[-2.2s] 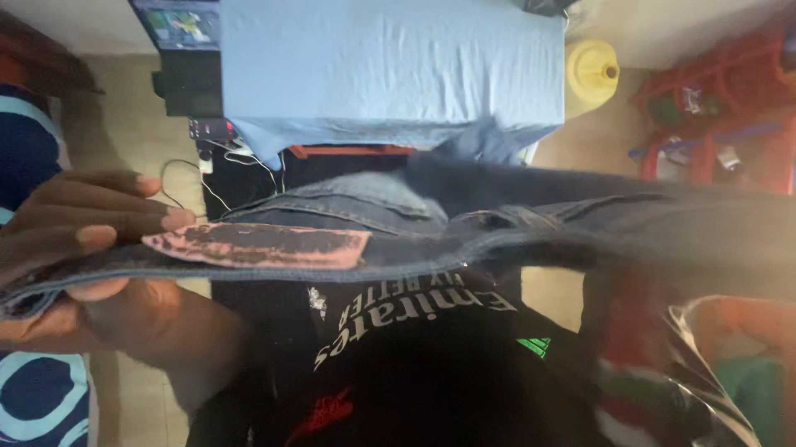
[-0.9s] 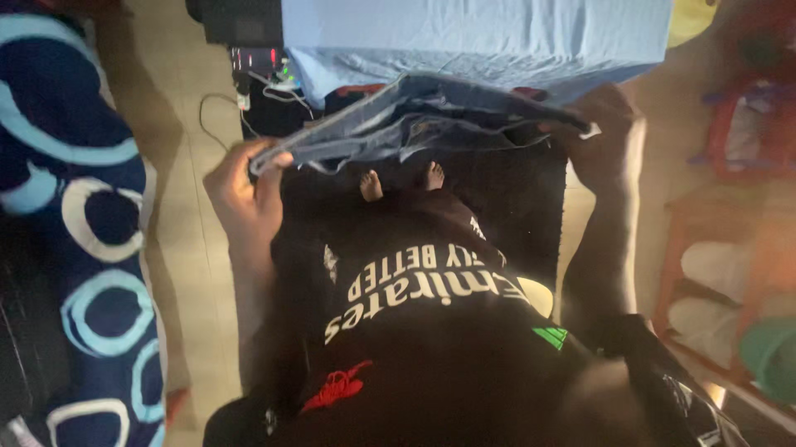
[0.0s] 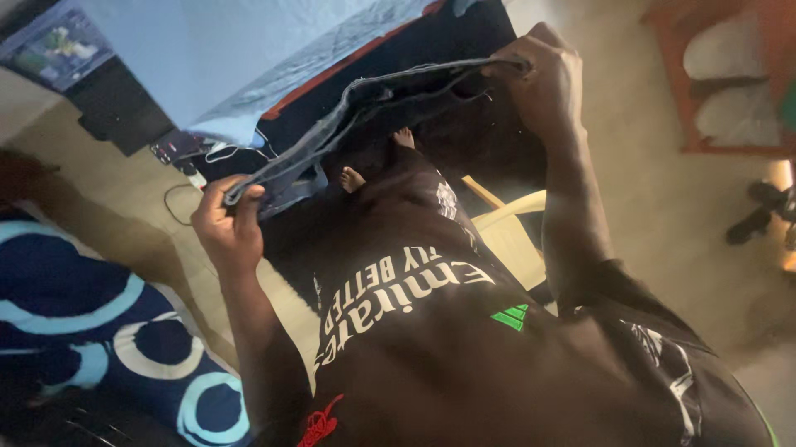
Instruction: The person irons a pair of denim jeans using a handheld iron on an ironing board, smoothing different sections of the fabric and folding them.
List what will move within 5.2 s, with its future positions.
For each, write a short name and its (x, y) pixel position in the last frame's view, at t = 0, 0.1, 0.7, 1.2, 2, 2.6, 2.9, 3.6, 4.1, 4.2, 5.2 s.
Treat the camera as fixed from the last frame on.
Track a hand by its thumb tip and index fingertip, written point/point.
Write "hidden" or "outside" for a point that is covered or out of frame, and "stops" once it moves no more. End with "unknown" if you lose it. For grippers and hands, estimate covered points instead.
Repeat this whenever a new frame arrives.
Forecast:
blue denim jeans: (367, 109) (365, 105) (429, 77) (608, 46) (341, 49) (274, 87) (270, 90) (330, 64) (334, 67) (334, 67) (285, 61)
left hand: (260, 184)/(250, 185) (273, 185)/(264, 183) (297, 128)/(293, 123) unknown
right hand: (487, 68)/(499, 57) (493, 66)/(503, 53) (537, 51)/(556, 42) (601, 53)/(635, 43) (267, 181)/(264, 160) (250, 229)/(223, 217) (246, 239)/(224, 222) (391, 109)/(387, 104) (404, 108)/(408, 108) (405, 107)/(409, 107) outside/(510, 6)

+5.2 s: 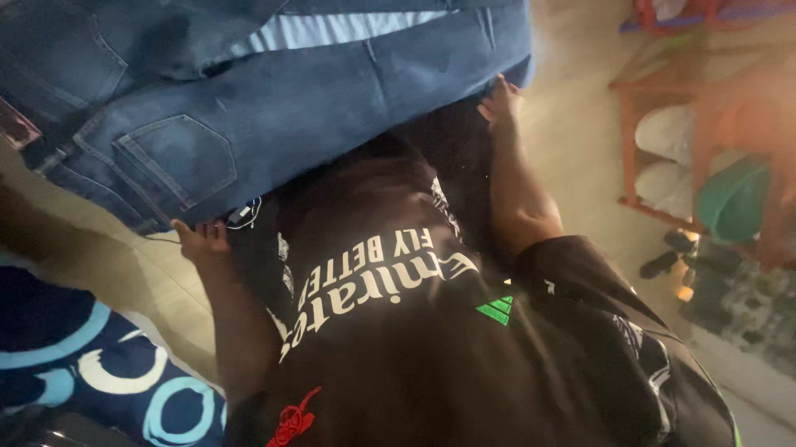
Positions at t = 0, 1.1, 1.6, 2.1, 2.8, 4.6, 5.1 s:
blue denim jeans: (267, 93) (337, 107) (315, 112) (306, 118) (316, 112) (231, 111) (256, 114)
handheld clothes iron: hidden outside hidden hidden hidden hidden (542, 38)
left hand: (165, 223)/(184, 222) (207, 212)/(221, 214) (207, 201)/(217, 202) (209, 201)/(216, 209) (188, 198)/(186, 205) (271, 105)/(259, 85) (383, 101)/(370, 81)
right hand: (497, 71)/(497, 76) (435, 112)/(444, 84) (367, 136)/(365, 107) (363, 135)/(366, 101) (362, 125)/(372, 105) unknown

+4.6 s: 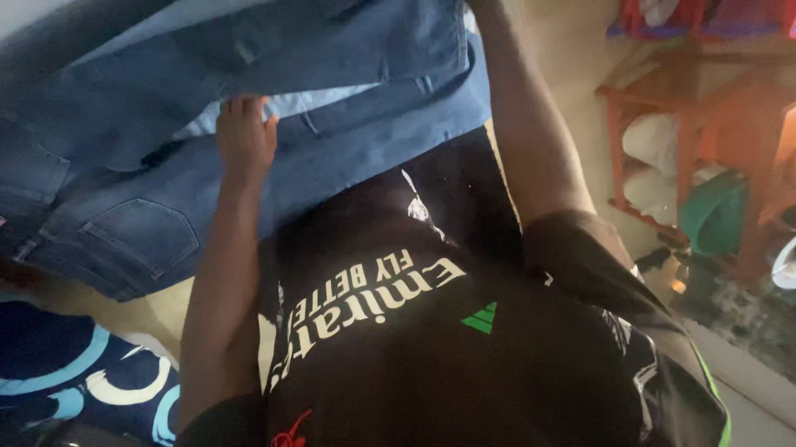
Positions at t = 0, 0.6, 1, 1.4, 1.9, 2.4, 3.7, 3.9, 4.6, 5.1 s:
blue denim jeans: (236, 130) (261, 133) (285, 109) (288, 108) (290, 104) (293, 99) (274, 162) (248, 168) (239, 160) (227, 153)
handheld clothes iron: hidden (552, 36) (580, 37) (576, 36) (557, 46) (512, 67) (481, 143) stops
left hand: (276, 122)/(263, 103) (388, 107)/(373, 88) (439, 76)/(435, 39) (451, 59)/(438, 44) unknown

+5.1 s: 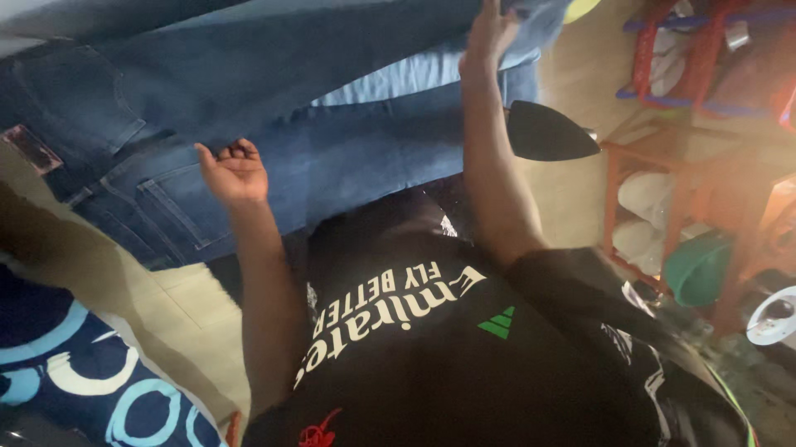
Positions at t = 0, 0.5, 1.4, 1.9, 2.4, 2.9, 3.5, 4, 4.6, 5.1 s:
blue denim jeans: (280, 124) (284, 123) (302, 123) (348, 117) (347, 114) (330, 115) (344, 120) (305, 135) (315, 103) (315, 103)
handheld clothes iron: (550, 133) (550, 133) (550, 133) (550, 133) (550, 133) (550, 133) (550, 133) (550, 133) (550, 133) (631, 93)
left hand: (194, 145)/(213, 145) (223, 140)/(228, 142) (216, 167)/(179, 164) (202, 187)/(170, 178) (177, 175)/(162, 167) (166, 181)/(151, 175) (166, 170)/(157, 169) (158, 166)/(143, 166) (283, 153)/(261, 142) (482, 128)/(476, 111)
right hand: outside/(500, 3) outside/(501, 13) (479, 3)/outside outside (477, 20)/(477, 24) (265, 151)/(258, 120) (240, 105)/(241, 95) (296, 126)/(296, 106) (590, 128)/(596, 121) (607, 83)/(612, 74)

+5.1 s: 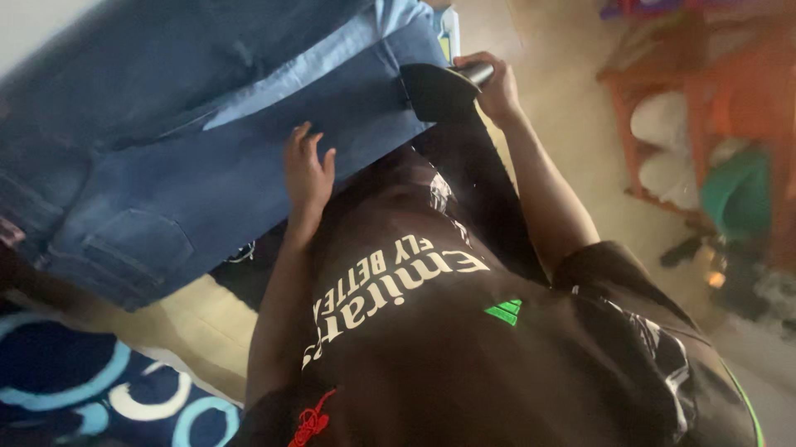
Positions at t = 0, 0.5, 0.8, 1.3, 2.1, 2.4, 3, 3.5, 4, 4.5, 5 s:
blue denim jeans: (211, 149) (228, 140) (240, 132) (259, 130) (252, 126) (253, 124) (255, 119) (261, 111) (282, 132) (290, 129) (307, 131)
handheld clothes iron: (442, 91) outside outside hidden hidden hidden hidden hidden hidden hidden hidden
left hand: (334, 149)/(320, 132) (415, 43)/(398, 17) (431, 37)/(417, 25) (471, 34)/(465, 21) (476, 44)/(466, 35) (474, 42)/(464, 34) (475, 23)/(458, 20) (473, 21)/(458, 18) (467, 9)/(457, 1) (307, 94)/(285, 91) (278, 80)/(269, 76)
right hand: (460, 74)/(463, 63) (539, 4)/(534, 1) outside outside (440, 19)/(442, 27) (469, 31)/(466, 39) outside outside (488, 1)/outside outside outside

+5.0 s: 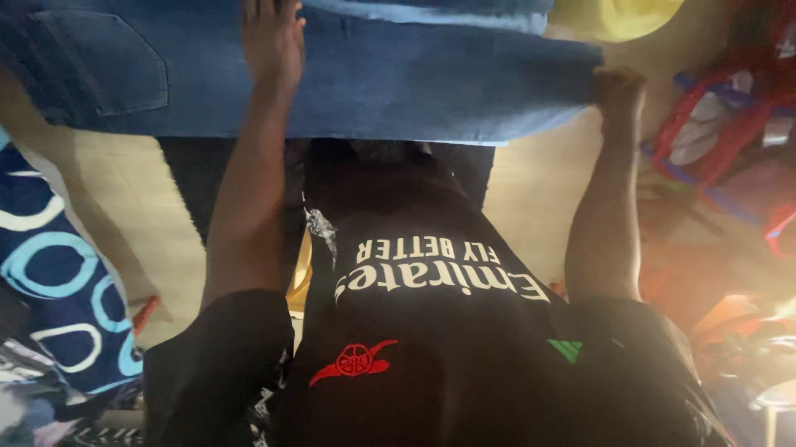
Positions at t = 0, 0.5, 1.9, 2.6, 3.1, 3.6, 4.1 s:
blue denim jeans: (311, 68) (276, 62) (276, 62) (231, 74) (216, 80) (180, 70) (196, 55)
left hand: (301, 12)/(293, 0) (242, 81)/(181, 63) (60, 137)/(84, 121) (127, 139)/(127, 137) (119, 144)/(120, 148) (151, 110)/(121, 88) (91, 121)/(73, 135)
right hand: (589, 74)/(603, 71) (416, 58)/(439, 14) (463, 112)/(463, 108) (429, 137)/(422, 136) (435, 145)/(428, 153) (369, 98)/(379, 69) (470, 86)/(459, 109)

